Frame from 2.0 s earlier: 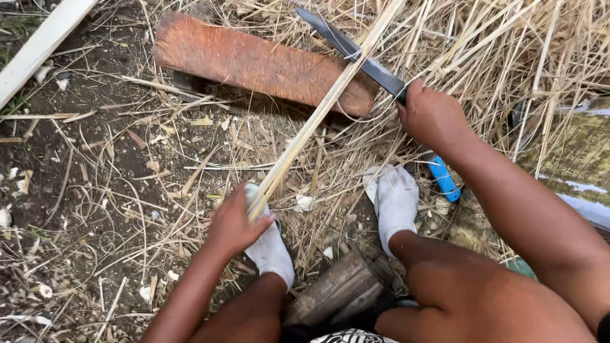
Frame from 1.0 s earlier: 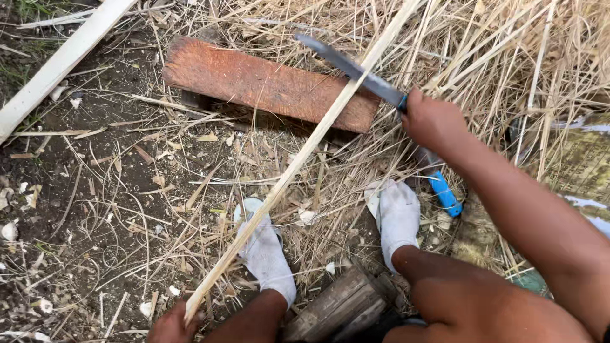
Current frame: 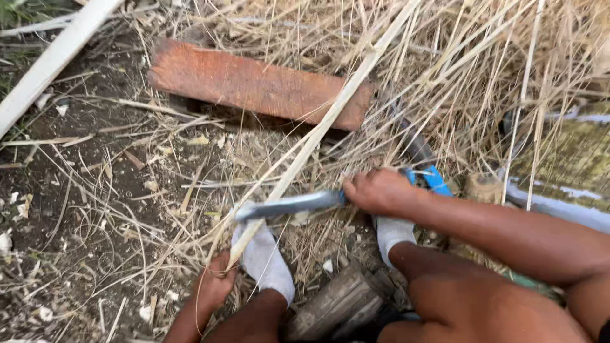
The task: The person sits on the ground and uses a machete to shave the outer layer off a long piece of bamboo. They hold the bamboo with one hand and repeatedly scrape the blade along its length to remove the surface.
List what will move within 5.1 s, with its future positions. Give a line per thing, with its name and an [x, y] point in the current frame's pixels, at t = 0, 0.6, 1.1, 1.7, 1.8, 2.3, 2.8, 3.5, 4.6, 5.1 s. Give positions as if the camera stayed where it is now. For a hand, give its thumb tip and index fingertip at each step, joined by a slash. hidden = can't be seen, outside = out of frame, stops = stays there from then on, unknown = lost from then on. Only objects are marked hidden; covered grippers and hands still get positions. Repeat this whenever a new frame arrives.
machete with black and blue handle: [303, 203] [397, 38] [339, 106] [459, 23] [468, 24] [447, 66] [419, 93] [398, 107] [374, 129] [421, 121]
long pale bamboo slat: [324, 126] [330, 135] [353, 111] [344, 104] [338, 100] [272, 113] stops
long thin bamboo shaving: hidden [241, 185] [132, 162] [52, 179] [47, 181] [217, 59] [334, 128] [372, 52] [347, 78] [328, 111]
left hand: [231, 269]/[231, 251] [212, 308]/[206, 282] [252, 232]/[253, 241] [212, 247]/[217, 253] [207, 247]/[210, 247] [231, 192]/[226, 178] [268, 262]/[271, 255] [356, 115]/[331, 92] [323, 140]/[308, 127] [264, 223]/[258, 217]
right hand: [370, 168]/[371, 159] [429, 85]/[448, 81] [405, 108]/[415, 110] [483, 59]/[502, 60] [502, 51]/[520, 55] [440, 109]/[446, 116] [422, 157]/[424, 143] [399, 156]/[400, 163] [386, 161]/[389, 171] [422, 166]/[416, 170]

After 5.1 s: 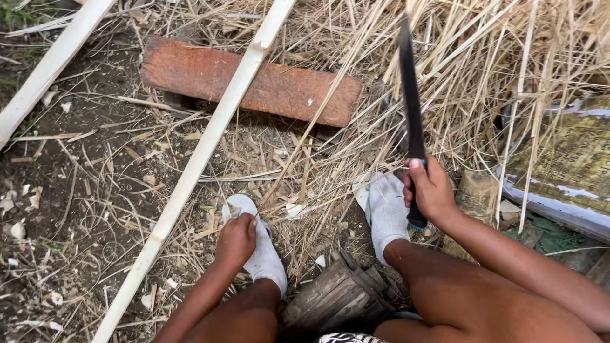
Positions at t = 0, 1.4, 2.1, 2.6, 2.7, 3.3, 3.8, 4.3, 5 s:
machete with black and blue handle: [413, 114] [417, 86] [451, 84] [375, 105] [362, 114] [252, 91] [180, 110] [210, 97] [136, 172]
long pale bamboo slat: [221, 116] [240, 94] [300, 97] [249, 100] [250, 103] [246, 39] [208, 9] [208, 14] [204, 6]
long thin bamboo shaving: [322, 107] [420, 25] [469, 13] hidden hidden hidden hidden hidden hidden
left hand: [260, 219]/[254, 213] [169, 250]/[160, 242] [217, 245]/[179, 217] [232, 159]/[193, 127] [223, 172]/[179, 144] [183, 136]/[167, 138] [214, 56]/[197, 37] [257, 14]/[247, 29] [259, 6]/[260, 33]
right hand: [414, 160]/[409, 164] [420, 118]/[418, 127] [442, 110]/[432, 119] [393, 148]/[393, 149] [387, 150]/[387, 151] [269, 132]/[265, 139] [214, 156]/[219, 162] [224, 143]/[228, 152] [180, 187]/[187, 191]

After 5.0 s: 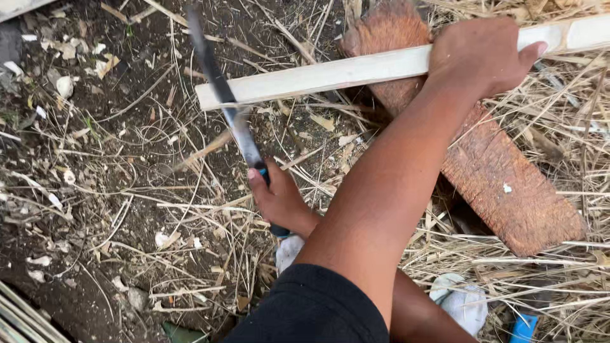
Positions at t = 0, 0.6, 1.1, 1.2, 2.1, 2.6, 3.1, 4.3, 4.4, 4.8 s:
machete with black and blue handle: [234, 116] [353, 99] [381, 96] [330, 89] [339, 90] [305, 107] [300, 132] [409, 85] [414, 87] [411, 104]
long pale bamboo slat: [529, 38] [531, 40] [529, 43] [536, 36] [519, 44] [522, 50] [526, 56] [534, 36] [532, 41] [539, 41]
left hand: [534, 47]/[492, 69] [511, 36]/[472, 60] [523, 28]/[479, 59] [524, 25]/[483, 56] [499, 62]/[474, 37] [486, 63]/[492, 54] [497, 67]/[495, 59] [493, 51]/[490, 45] [496, 51]/[494, 48] [505, 54]/[506, 51]
right hand: [268, 169]/[269, 174] [327, 152]/[316, 156] [324, 149]/[321, 160] [328, 145]/[324, 156] [337, 167]/[326, 174] [324, 170]/[321, 176] [307, 177]/[303, 181] [379, 176]/[365, 180] [375, 172]/[362, 175] [344, 160]/[334, 164]

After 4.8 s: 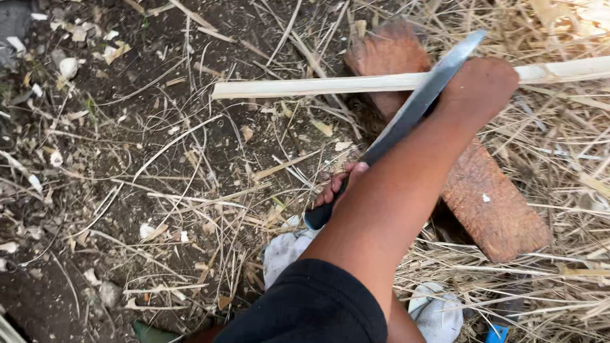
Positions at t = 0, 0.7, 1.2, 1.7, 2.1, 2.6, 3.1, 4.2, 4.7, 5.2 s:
machete with black and blue handle: [405, 119] [269, 135] [393, 105] [174, 198] [404, 234] [483, 303] [484, 299] [442, 288] [475, 265] [603, 281]
long pale bamboo slat: [524, 74] [449, 78] [450, 75] [460, 82] [476, 89] [445, 104] [527, 221] [525, 249] [497, 238] [487, 232]
left hand: [493, 83]/[495, 81] [513, 84]/[519, 77] [520, 76]/[516, 68] [529, 86]/[519, 77] [414, 131]/[412, 107] [231, 191]/[224, 177] [335, 273]/[326, 247] [330, 302]/[325, 279] [284, 295]/[287, 287] [262, 283]/[262, 272]
right hand: [337, 167]/[327, 169] [278, 184]/[276, 191] [354, 159]/[350, 167] [228, 230]/[242, 234] [441, 272]/[449, 256] outside outside/[496, 341] [484, 326]/[492, 326] [488, 334]/[497, 337] outside

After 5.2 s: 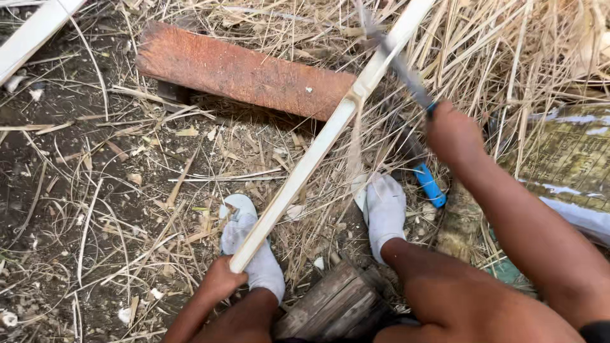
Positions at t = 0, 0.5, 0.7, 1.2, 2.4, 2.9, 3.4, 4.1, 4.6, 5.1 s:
machete with black and blue handle: [405, 71] [433, 67] [327, 171] [346, 91] [434, 49] [354, 85] [304, 198] [401, 59] [302, 214] [459, 32]
long pale bamboo slat: [348, 107] [341, 108] [350, 97] [343, 102] [336, 112] [334, 97] [344, 95] [336, 104] [341, 107] [333, 96]
left hand: [242, 275]/[239, 269] [246, 260]/[241, 249] [259, 230]/[253, 218] [257, 234]/[252, 228] [227, 276]/[222, 269] [261, 236]/[247, 226] [268, 221]/[253, 216] [241, 249]/[231, 244] [242, 246]/[233, 251] [236, 236]/[221, 228]
right hand: [429, 122]/[440, 119] [445, 118]/[464, 115] [373, 177]/[380, 170] [381, 145]/[388, 141] [462, 75]/[482, 75] [392, 139]/[406, 128] [361, 177]/[367, 167] [410, 111]/[422, 112] [370, 189]/[367, 174] [461, 75]/[481, 78]

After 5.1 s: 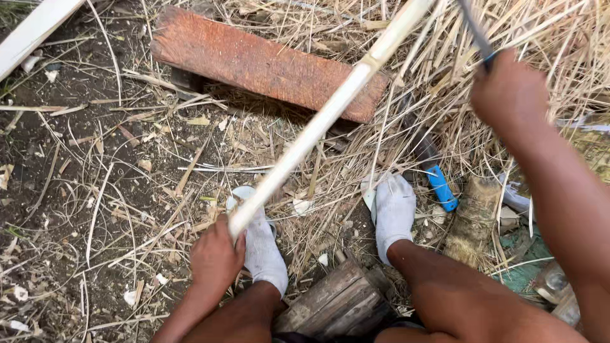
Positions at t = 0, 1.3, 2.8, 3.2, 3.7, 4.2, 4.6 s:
machete with black and blue handle: [477, 33] [498, 31] [466, 46] [316, 171] [326, 155] [358, 111] [374, 79]
long pale bamboo slat: [345, 95] [338, 115] [318, 126] [348, 97] [339, 107] [332, 126] [331, 133]
left hand: [244, 232]/[230, 223] [223, 263]/[219, 259] [184, 303]/[174, 294] [285, 201]/[271, 187] [258, 232]/[249, 229] [234, 266]/[226, 259] [234, 267]/[224, 262]
right hand: [477, 77]/[498, 80] [475, 71]/[495, 74] [470, 84]/[494, 86] [376, 167]/[386, 160] [390, 154]/[396, 149] [398, 154]/[410, 148] [408, 122]/[425, 120]

